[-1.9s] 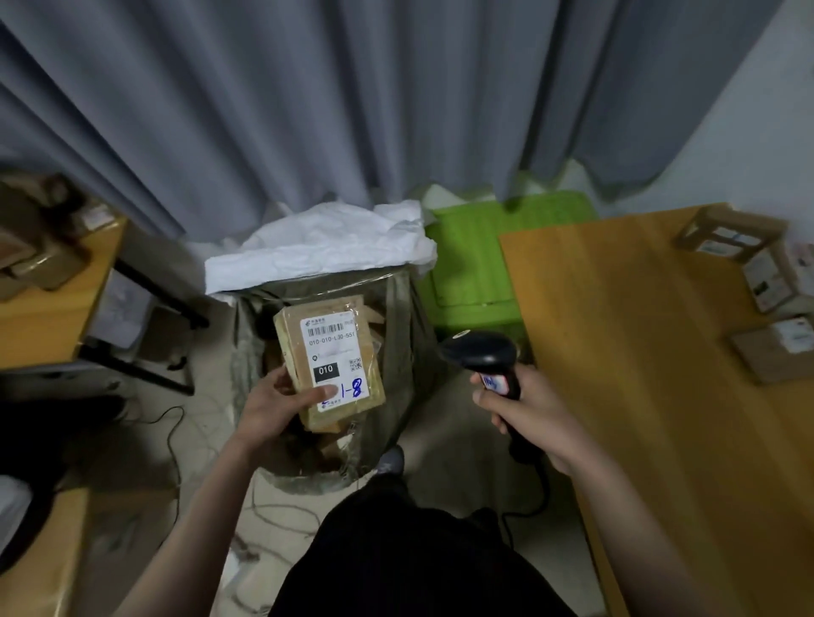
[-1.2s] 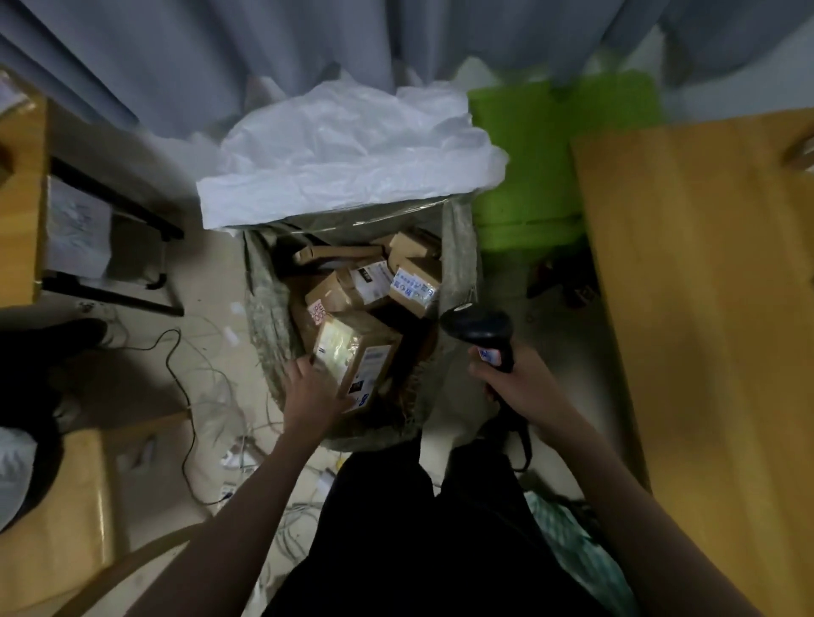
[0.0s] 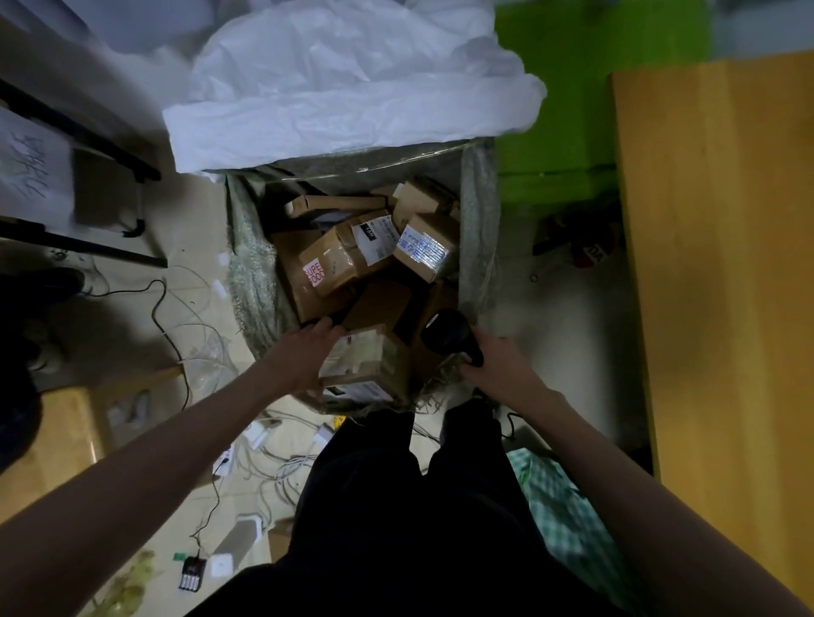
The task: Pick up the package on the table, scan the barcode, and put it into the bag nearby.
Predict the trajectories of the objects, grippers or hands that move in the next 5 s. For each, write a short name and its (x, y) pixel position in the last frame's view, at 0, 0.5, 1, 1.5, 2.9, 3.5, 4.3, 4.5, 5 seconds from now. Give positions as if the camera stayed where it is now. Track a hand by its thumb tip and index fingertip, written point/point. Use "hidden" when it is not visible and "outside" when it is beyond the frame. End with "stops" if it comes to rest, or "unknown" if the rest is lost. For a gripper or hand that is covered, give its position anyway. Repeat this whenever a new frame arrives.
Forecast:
black barcode scanner: (450, 333) (447, 330) (458, 321) outside outside outside outside outside outside
taped cardboard box marked 1-8: (365, 368) (353, 353) (358, 353) (344, 363) stops
left hand: (320, 397)/(340, 331) (299, 359)/(335, 304) (337, 345)/(359, 313) (657, 297)/(640, 261) outside outside outside outside outside
right hand: (465, 362)/(467, 350) (461, 358)/(462, 349) (467, 349)/(475, 346) (790, 408)/(791, 404) outside outside outside outside outside

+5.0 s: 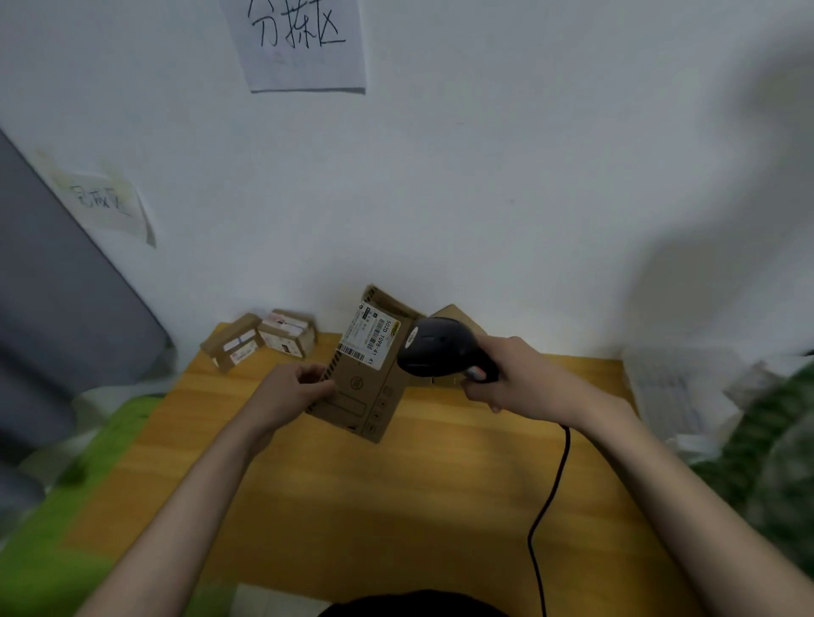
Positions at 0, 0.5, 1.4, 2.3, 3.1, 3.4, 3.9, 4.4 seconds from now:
black barcode scanner: (440, 347) (291, 468) outside (205, 567) (502, 380) (504, 342) (487, 331) (522, 353)
flat printed cardboard box: (369, 364) (227, 509) outside hidden hidden hidden hidden hidden
small cardboard box with red handwriting: (455, 315) (455, 315) (455, 315) (455, 315) (455, 315) (455, 330) (456, 348) (457, 386)
left hand: (334, 383)/(342, 382) (193, 564)/(194, 565) outside outside (408, 405)/(401, 392) (437, 334)/(432, 335) (443, 327)/(440, 333) (424, 356)/(424, 366)
right hand: (470, 384)/(477, 377) (328, 493)/(310, 483) outside (235, 607)/(230, 593) (506, 415)/(507, 408) (494, 367)/(496, 362) (470, 346)/(477, 340) (498, 366)/(501, 365)

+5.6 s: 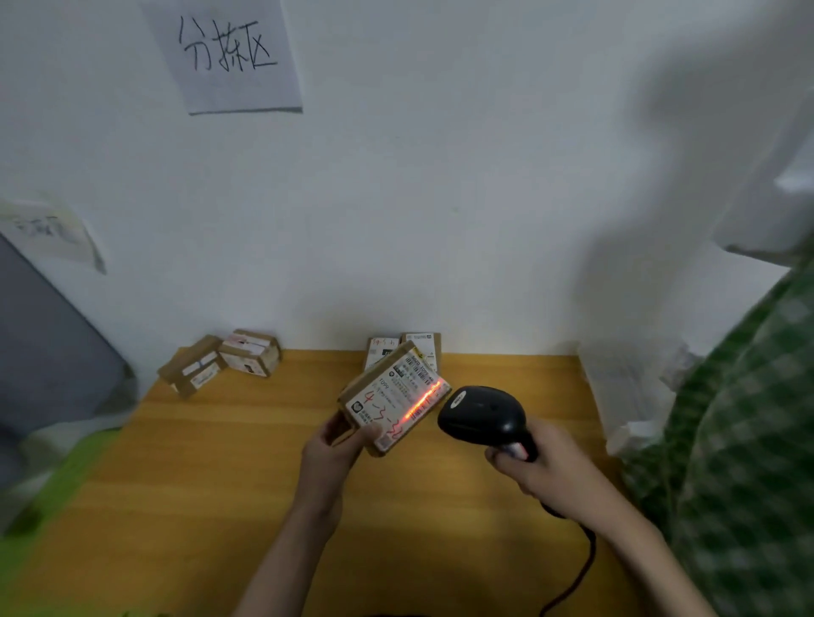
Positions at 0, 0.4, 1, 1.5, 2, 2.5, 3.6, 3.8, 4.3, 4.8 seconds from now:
black barcode scanner: (485, 416) (478, 425) (249, 516) outside outside outside (139, 565) (295, 445) (433, 379) (439, 370)
small cardboard box with red handwriting: (394, 397) (383, 398) (151, 558) outside hidden outside hidden hidden hidden hidden
left hand: (379, 431)/(369, 411) (368, 439)/(354, 412) (158, 603)/(129, 584) outside unknown
right hand: (491, 453)/(499, 456) (484, 461)/(495, 462) (271, 552)/(284, 544) outside outside outside (168, 593)/(178, 591) (311, 473)/(315, 474) (436, 406)/(438, 405) (436, 390)/(440, 389)

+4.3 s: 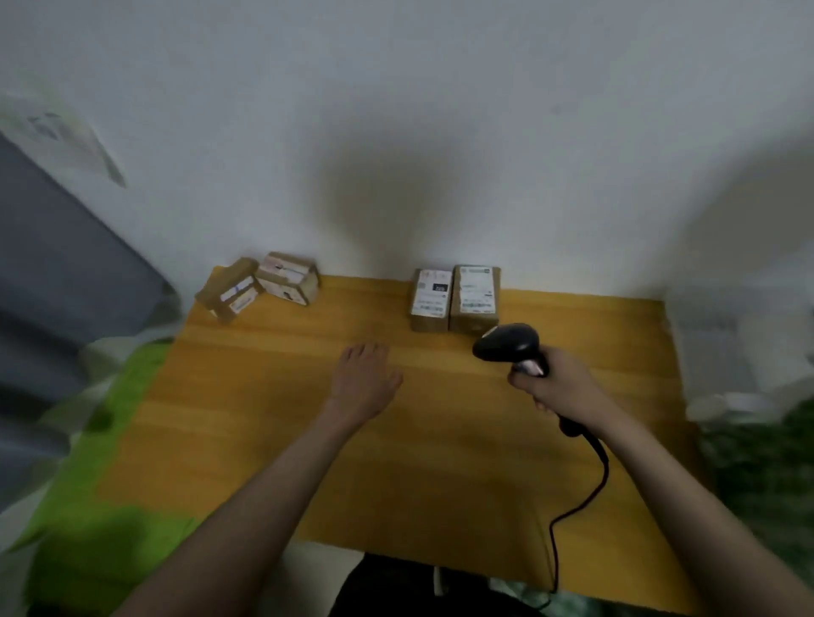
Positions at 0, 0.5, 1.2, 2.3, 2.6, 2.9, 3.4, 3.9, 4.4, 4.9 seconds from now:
black barcode scanner: (511, 345) (510, 325) (524, 350) (483, 359) (478, 353) (500, 344) (529, 337) (527, 399) (378, 509) outside
cardboard box marked 4-3-63 in red: (431, 298) (432, 291) (455, 304) (441, 353) (441, 352) (445, 351) (431, 327) (415, 377) (278, 496) outside
left hand: (400, 366)/(385, 339) (425, 294)/(418, 303) (457, 306)/(445, 307) (443, 350)/(422, 344) (445, 356)/(416, 352) (445, 353)/(436, 361) (431, 325)/(417, 330) (415, 378)/(393, 366) (276, 494)/(268, 475) outside
right hand: (514, 378)/(516, 375) (506, 348)/(512, 348) (516, 373)/(521, 369) (472, 376)/(474, 372) (464, 366)/(468, 361) (486, 365)/(486, 358) (541, 373)/(535, 359) (561, 423)/(528, 387) (425, 527)/(384, 512) outside

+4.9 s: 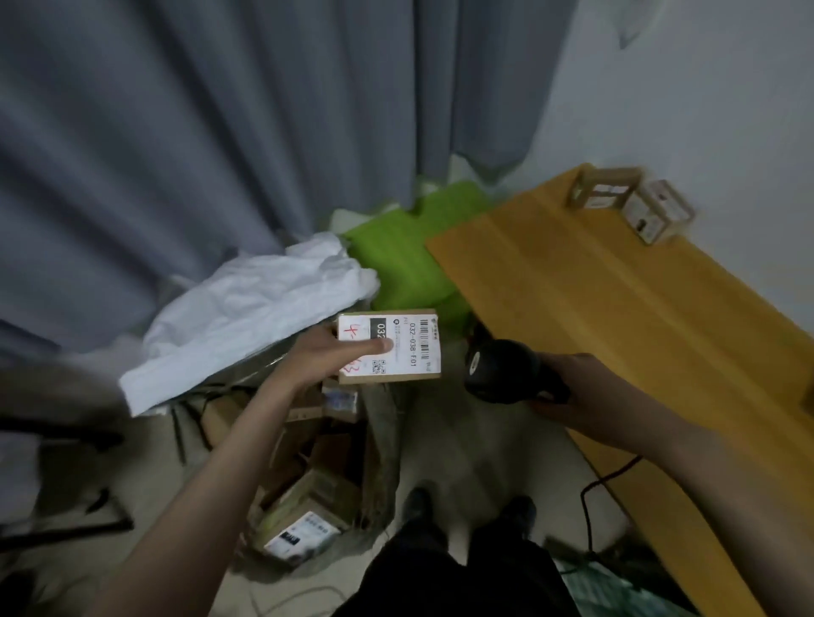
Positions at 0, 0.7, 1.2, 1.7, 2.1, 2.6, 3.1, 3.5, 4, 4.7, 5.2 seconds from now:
black barcode scanner: (504, 371) (415, 399) (438, 407) (485, 366) (745, 354) outside outside (798, 299) (809, 305) outside outside
cardboard box marked 4-3-63 in red: (389, 346) (328, 455) (326, 441) (337, 430) stops
cardboard box marked 4-3-2 in black: (658, 211) (658, 211) (658, 211) (658, 211) (658, 211) (658, 211) (658, 211) (657, 216) (661, 256) outside outside
left hand: (388, 347)/(379, 344) (325, 454)/(281, 454) (317, 443)/(272, 429) (370, 386)/(357, 381) (586, 315)/(563, 292) (681, 297)/(655, 275) (684, 224)/(674, 209) (657, 212)/(668, 189) (666, 260)/(638, 242) (790, 285)/(766, 287) outside/(810, 302)
right hand: (529, 401)/(517, 386) (438, 422)/(431, 415) (457, 434)/(444, 416) (504, 398)/(497, 386) (740, 393)/(747, 387) outside outside (781, 311)/(789, 310) (789, 318)/(799, 314) outside outside

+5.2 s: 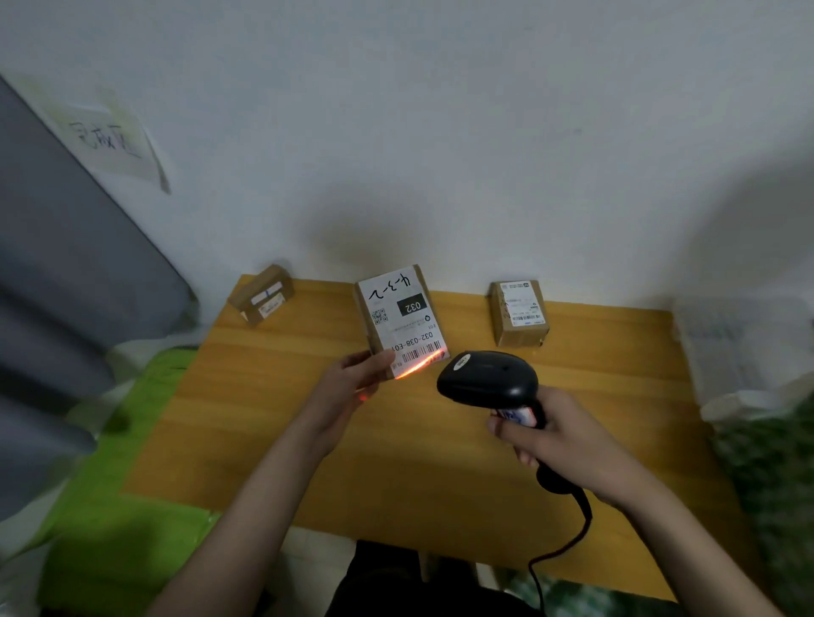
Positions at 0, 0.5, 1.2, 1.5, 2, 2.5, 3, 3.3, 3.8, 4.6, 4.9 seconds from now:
black barcode scanner: (491, 380) (482, 418) outside outside outside outside (331, 396) (376, 337) (352, 286) (345, 307) (352, 306)
cardboard box marked 4-3-2 in black: (402, 321) (370, 368) outside outside outside outside hidden hidden hidden hidden hidden
slim cardboard box with white stickers: (261, 294) (261, 294) (261, 294) (261, 294) (261, 294) (261, 294) (261, 294) (261, 294) (261, 294) (264, 294) (280, 317)
left hand: (393, 357)/(394, 352) (363, 411)/(363, 399) outside outside outside outside (185, 515)/(160, 497) (247, 428)/(224, 411) (256, 323)/(243, 327) (261, 311)/(242, 309) (263, 326)/(253, 327)
right hand: (490, 422)/(492, 424) (482, 468)/(492, 477) outside outside outside outside (341, 430)/(353, 431) (383, 367)/(394, 370) (351, 314)/(356, 309) (340, 328)/(344, 323) (347, 332)/(349, 325)

